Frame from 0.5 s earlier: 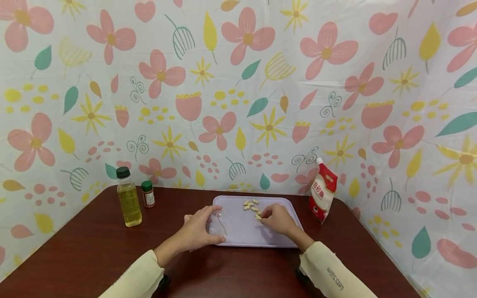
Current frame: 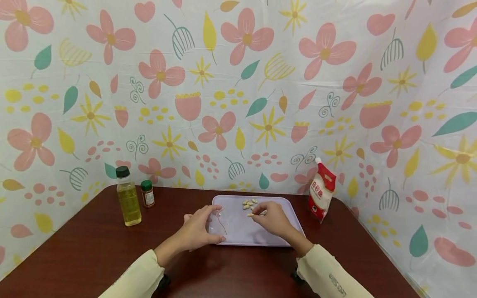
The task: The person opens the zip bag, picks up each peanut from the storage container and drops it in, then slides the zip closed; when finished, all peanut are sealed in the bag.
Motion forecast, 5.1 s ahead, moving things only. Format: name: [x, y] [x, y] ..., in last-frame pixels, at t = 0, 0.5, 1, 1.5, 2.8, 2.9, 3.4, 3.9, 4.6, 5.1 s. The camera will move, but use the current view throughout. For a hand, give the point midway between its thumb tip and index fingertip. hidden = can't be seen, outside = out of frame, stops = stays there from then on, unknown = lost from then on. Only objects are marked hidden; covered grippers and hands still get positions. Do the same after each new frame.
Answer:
peanut in shell: [250, 215] [239, 216] [231, 220] [229, 221] hidden hidden hidden hidden hidden hidden
right hand: [259, 216] [249, 217] [242, 222] [239, 223] [252, 221] [255, 220] [270, 219] [281, 219] [287, 220] [292, 222]

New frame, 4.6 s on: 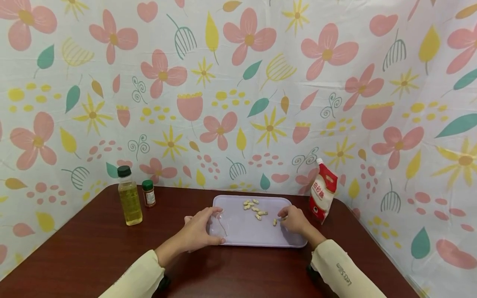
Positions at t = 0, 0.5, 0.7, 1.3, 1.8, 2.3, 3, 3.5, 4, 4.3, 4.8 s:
peanut in shell: [282, 219] [284, 221] [285, 221] [284, 223] [280, 218] [269, 217] [250, 223] [237, 225] [234, 227] hidden hidden
right hand: [288, 221] [293, 222] [293, 223] [292, 225] [289, 219] [277, 218] [257, 224] [244, 226] [240, 225] [243, 226] [255, 224]

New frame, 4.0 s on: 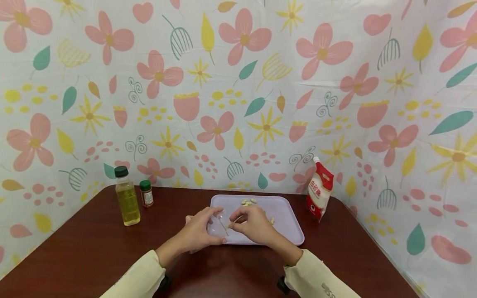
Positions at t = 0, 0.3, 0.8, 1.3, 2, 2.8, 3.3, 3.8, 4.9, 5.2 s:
peanut in shell: [272, 221] [272, 221] [272, 221] [272, 221] [272, 221] [271, 222] [268, 224] [264, 222] [234, 222] [232, 222]
right hand: [237, 224] [240, 225] [252, 222] [269, 220] [279, 221] [279, 222] [277, 226] [273, 225] [244, 224] [240, 223]

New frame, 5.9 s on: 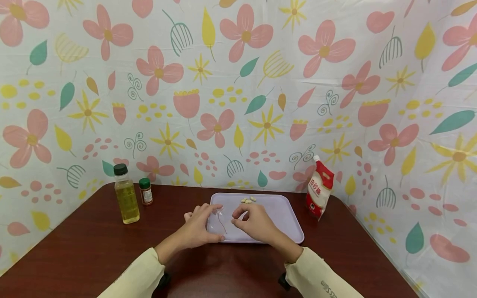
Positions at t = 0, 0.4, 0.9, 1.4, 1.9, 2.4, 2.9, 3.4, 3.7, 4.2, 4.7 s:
peanut in shell: [260, 210] [260, 210] [260, 210] [260, 210] [260, 210] [261, 210] [259, 212] [259, 213] [256, 211] [250, 209] [236, 213]
right hand: [240, 220] [248, 218] [259, 216] [268, 214] [270, 212] [268, 215] [269, 217] [267, 215] [267, 214] [261, 211] [247, 215]

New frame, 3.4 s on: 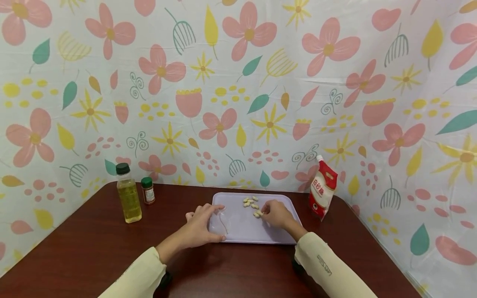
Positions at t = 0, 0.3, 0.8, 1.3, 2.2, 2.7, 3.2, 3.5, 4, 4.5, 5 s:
peanut in shell: [261, 213] [258, 211] [252, 209] [238, 213] [228, 223] hidden hidden hidden hidden hidden hidden
left hand: [233, 222] [233, 223] [234, 223] [234, 222] [233, 222] [233, 222] [233, 221] [231, 220] [225, 213] [222, 208] [226, 209]
right hand: [270, 215] [269, 214] [263, 211] [250, 215] [240, 221] [244, 218] [254, 217] [261, 217] [258, 217] stops

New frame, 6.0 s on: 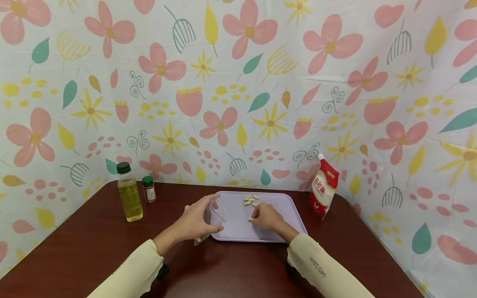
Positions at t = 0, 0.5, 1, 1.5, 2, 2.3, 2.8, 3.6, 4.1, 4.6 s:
peanut in shell: [250, 219] [249, 212] [244, 212] [236, 214] [230, 220] hidden hidden hidden hidden hidden
left hand: [230, 211] [232, 213] [234, 216] [236, 218] stops
right hand: [259, 221] [258, 214] [253, 214] [245, 218] [240, 219] [242, 218] [249, 214] [259, 210] [261, 207] [263, 205]

